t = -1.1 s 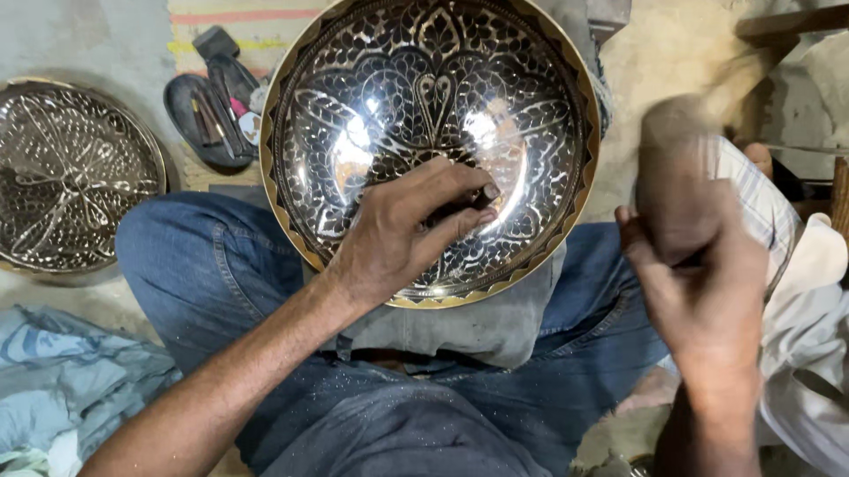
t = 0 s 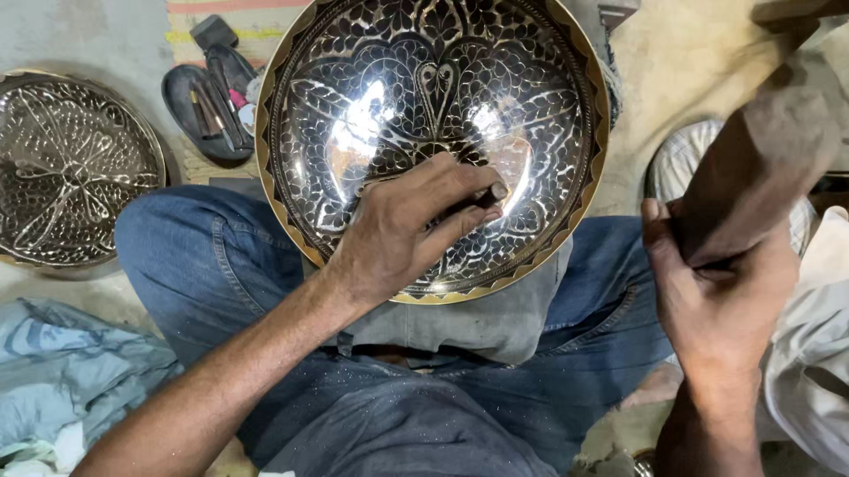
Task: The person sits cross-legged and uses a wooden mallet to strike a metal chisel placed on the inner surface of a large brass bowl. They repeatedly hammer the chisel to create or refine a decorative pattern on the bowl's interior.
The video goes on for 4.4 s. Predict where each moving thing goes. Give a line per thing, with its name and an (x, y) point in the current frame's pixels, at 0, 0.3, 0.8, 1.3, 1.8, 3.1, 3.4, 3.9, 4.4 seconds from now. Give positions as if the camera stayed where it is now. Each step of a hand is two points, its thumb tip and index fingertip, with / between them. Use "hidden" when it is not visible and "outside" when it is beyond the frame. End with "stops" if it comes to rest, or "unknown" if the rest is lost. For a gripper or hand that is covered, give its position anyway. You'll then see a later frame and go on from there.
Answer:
wooden mallet: (749, 175) (647, 189) (586, 218) (620, 210) (582, 220) (588, 211) (686, 202) (581, 215) (571, 214)
right hand: (653, 214)/(702, 190) (634, 247)/(659, 214) (634, 253)/(660, 225) (636, 247)/(672, 218) (625, 262)/(647, 227) (629, 247)/(653, 214) (624, 225)/(661, 210) (630, 265)/(646, 226) (623, 261)/(641, 229)

